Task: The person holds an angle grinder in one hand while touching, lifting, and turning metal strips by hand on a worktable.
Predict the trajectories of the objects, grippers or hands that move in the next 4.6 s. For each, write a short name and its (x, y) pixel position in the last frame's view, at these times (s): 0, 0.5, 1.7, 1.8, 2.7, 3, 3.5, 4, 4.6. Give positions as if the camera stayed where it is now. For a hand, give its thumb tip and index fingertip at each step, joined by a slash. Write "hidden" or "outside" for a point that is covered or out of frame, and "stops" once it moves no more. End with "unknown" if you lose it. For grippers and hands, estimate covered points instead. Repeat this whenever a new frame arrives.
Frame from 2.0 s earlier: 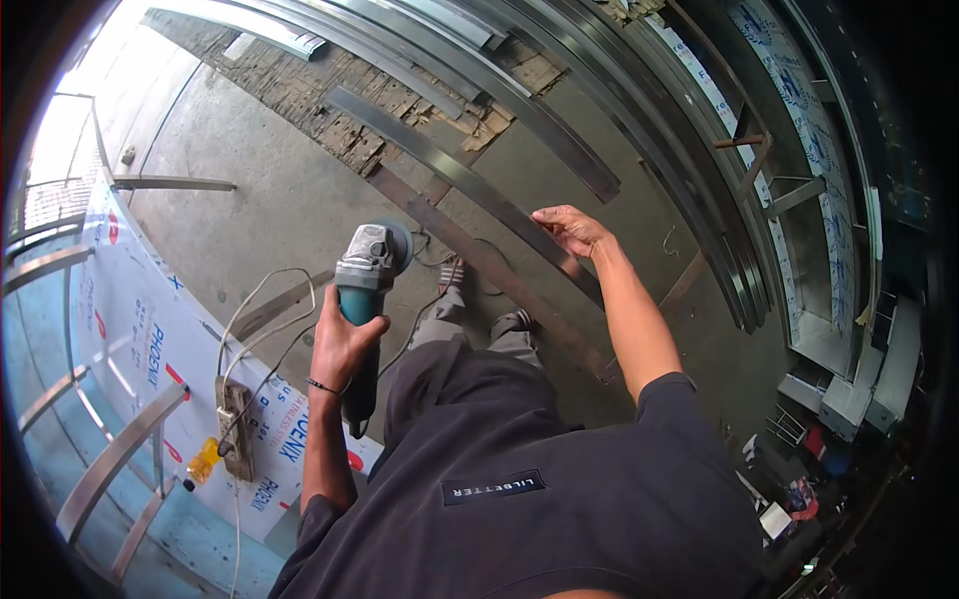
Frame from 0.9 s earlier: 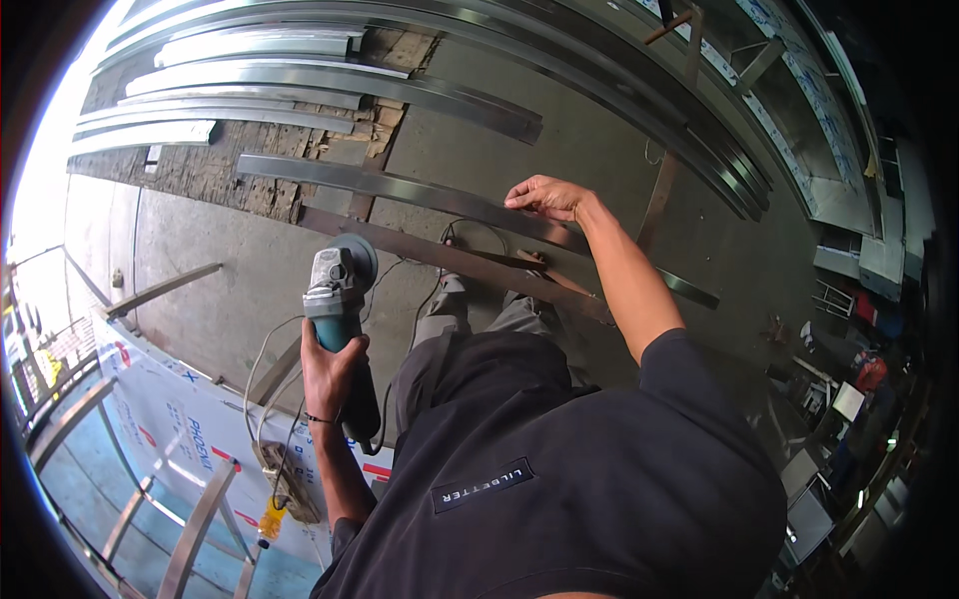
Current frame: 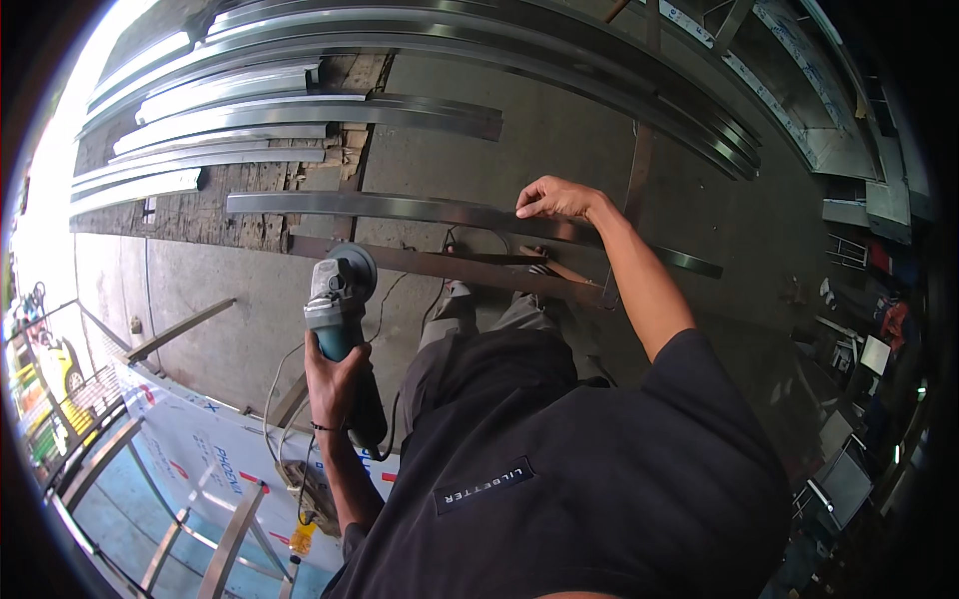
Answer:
long steel strip: (477, 214) (469, 225) (458, 226) stops
right hand: (517, 216)/(520, 217) (524, 235)/(529, 232) (515, 250)/(518, 248) (502, 248)/(503, 243) (495, 217)/(499, 215) (495, 217)/(501, 216) (495, 215)/(502, 213) (493, 217)/(499, 216) (447, 215)/(456, 208)

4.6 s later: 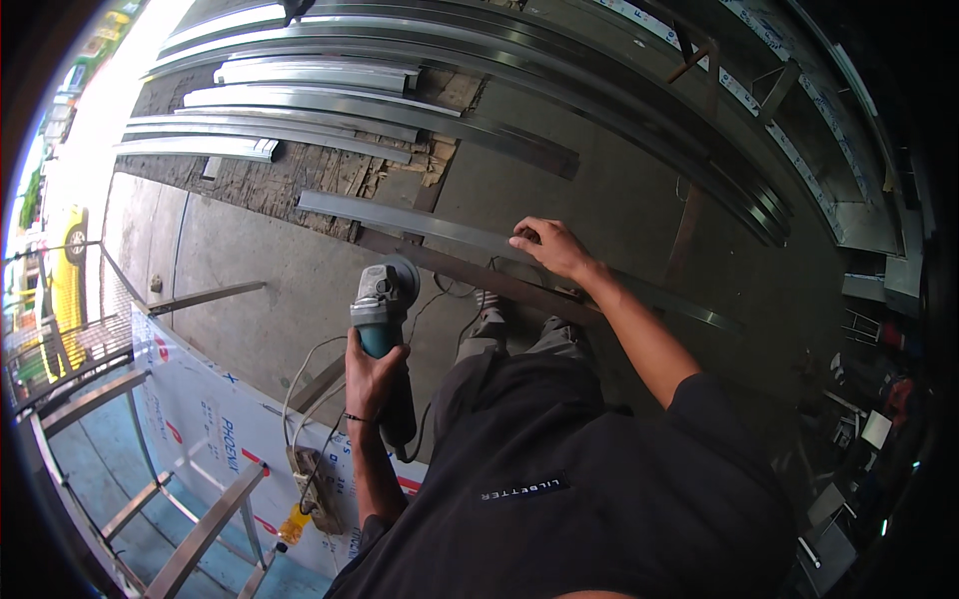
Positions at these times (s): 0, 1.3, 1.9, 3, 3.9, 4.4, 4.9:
teal and silver angle grinder: (381, 329) (387, 325) (384, 329) (380, 335) (371, 338) (370, 337) (358, 330)
long steel strip: (517, 249) (623, 97) (615, 102) (596, 117) (501, 233) (504, 237) (521, 242)
left hand: (402, 347)/(378, 330) (403, 339)/(381, 322) (401, 343)/(377, 326) (397, 349)/(373, 331) (389, 347)/(360, 336) (391, 347)/(362, 333) (377, 337)/(347, 321)
right hand: (512, 239)/(519, 234) (596, 28)/(594, 58) (587, 35)/(586, 63) (566, 59)/(569, 87) (506, 233)/(517, 244) (503, 252)/(512, 223) (529, 253)/(525, 228)

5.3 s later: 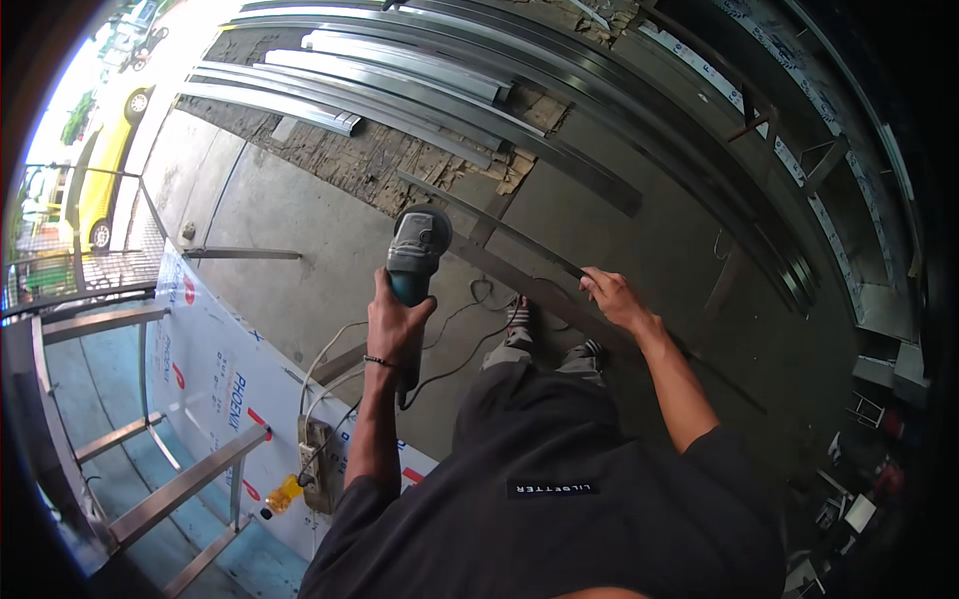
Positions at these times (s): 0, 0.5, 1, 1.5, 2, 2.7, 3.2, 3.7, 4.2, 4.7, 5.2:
teal and silver angle grinder: (411, 280) (442, 269) (441, 262) (406, 238) (430, 243) (376, 227) (433, 236) (378, 216) (370, 215) (376, 213) (369, 208)
left hand: (429, 299)/(399, 276) (455, 291)/(426, 257) (454, 285)/(424, 253) (421, 259)/(391, 233) (441, 267)/(412, 233) (392, 245)/(364, 223) (441, 261)/(411, 228) (391, 235)/(364, 213) (385, 234)/(358, 217) (392, 234)/(365, 216) (384, 226)/(357, 207)
right hand: (584, 278)/(579, 272) (585, 280)/(586, 279) (583, 281)/(584, 278) (584, 282)/(585, 278) (585, 282)/(586, 281) stops

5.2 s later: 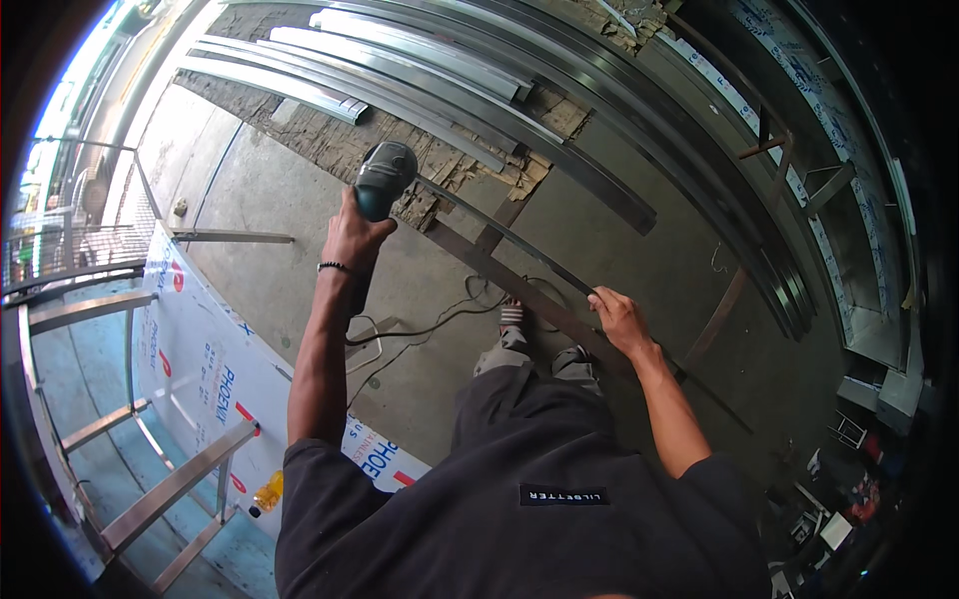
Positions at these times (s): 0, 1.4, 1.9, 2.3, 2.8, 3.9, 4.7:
teal and silver angle grinder: (375, 202) (425, 239) (445, 249) (486, 273) (494, 280) (465, 286) (486, 276)
long steel strip: (584, 288) (582, 287) (582, 289) (581, 290) (580, 290) (603, 294) (607, 310)
left hand: (389, 223)/(361, 200) (435, 263)/(407, 227) (454, 277)/(427, 240) (485, 303)/(464, 263) (495, 308)/(471, 265) (482, 313)/(455, 280) (501, 298)/(472, 259)
right hand: (591, 296)/(595, 299) (590, 296)/(597, 303) (589, 294)/(598, 295) (586, 296)/(597, 297) (584, 296)/(597, 296) (610, 294)/(617, 285) (638, 340)/(650, 341)

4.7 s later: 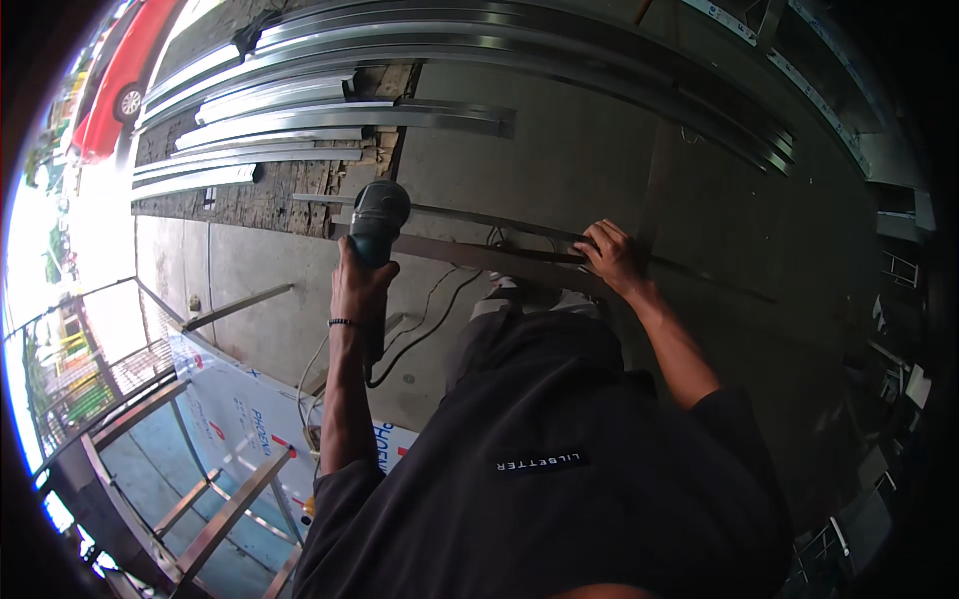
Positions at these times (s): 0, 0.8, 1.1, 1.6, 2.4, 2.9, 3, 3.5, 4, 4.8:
teal and silver angle grinder: (372, 252) (440, 250) (450, 252) (466, 252) (374, 277) (401, 280) (404, 278) (392, 255) (408, 255) (486, 256)
long steel strip: (527, 228) (532, 229) (532, 229) (538, 232) (501, 218) (500, 215) (499, 218) (493, 228) (492, 227) (516, 232)
left hand: (391, 264)/(357, 244) (456, 277)/(424, 246) (457, 279)/(427, 248) (473, 281)/(445, 248) (396, 296)/(369, 271) (420, 296)/(396, 275) (424, 293)/(397, 272) (413, 273)/(378, 249) (426, 277)/(392, 251) (494, 287)/(465, 255)
right hand: (577, 244)/(590, 240) (575, 244)/(587, 241) (573, 246)/(584, 241) (572, 247)/(584, 242) (495, 223)/(508, 214) (576, 232)/(584, 208) (598, 251)/(607, 233) (598, 259)/(609, 255) stops

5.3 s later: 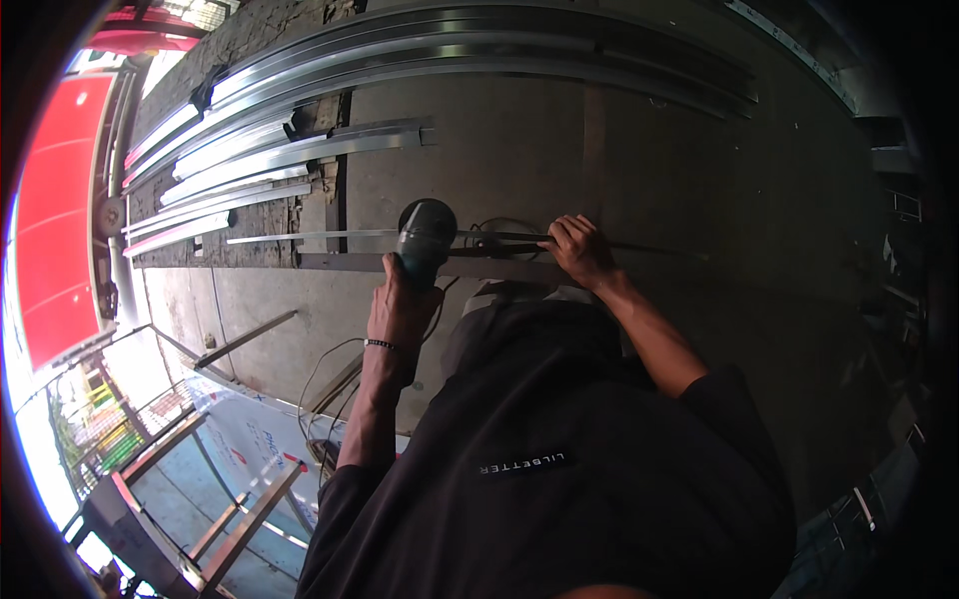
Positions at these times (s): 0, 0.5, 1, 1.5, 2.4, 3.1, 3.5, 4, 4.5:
teal and silver angle grinder: (420, 262) (376, 272) (379, 281) (387, 274) (371, 273) (440, 261) (447, 263) (470, 259) (502, 255)
long steel strip: (468, 234) (459, 225) (445, 220) (447, 220) (441, 230) (445, 229) (449, 229) (455, 229) (461, 230)
left hand: (430, 291)/(400, 264) (400, 291)/(368, 270) (397, 299)/(372, 280) (408, 290)/(382, 269) (394, 288)/(358, 267) (458, 289)/(422, 262) (461, 293)/(426, 263) (479, 291)/(448, 261) (508, 287)/(481, 254)
right hand: (542, 244)/(553, 236) (513, 232)/(527, 220) (488, 228)/(498, 209) (639, 240)/(641, 240) (632, 246)/(631, 243) (632, 244)/(628, 237) (630, 244)/(627, 236) (622, 246)/(620, 238) (615, 244)/(622, 252)

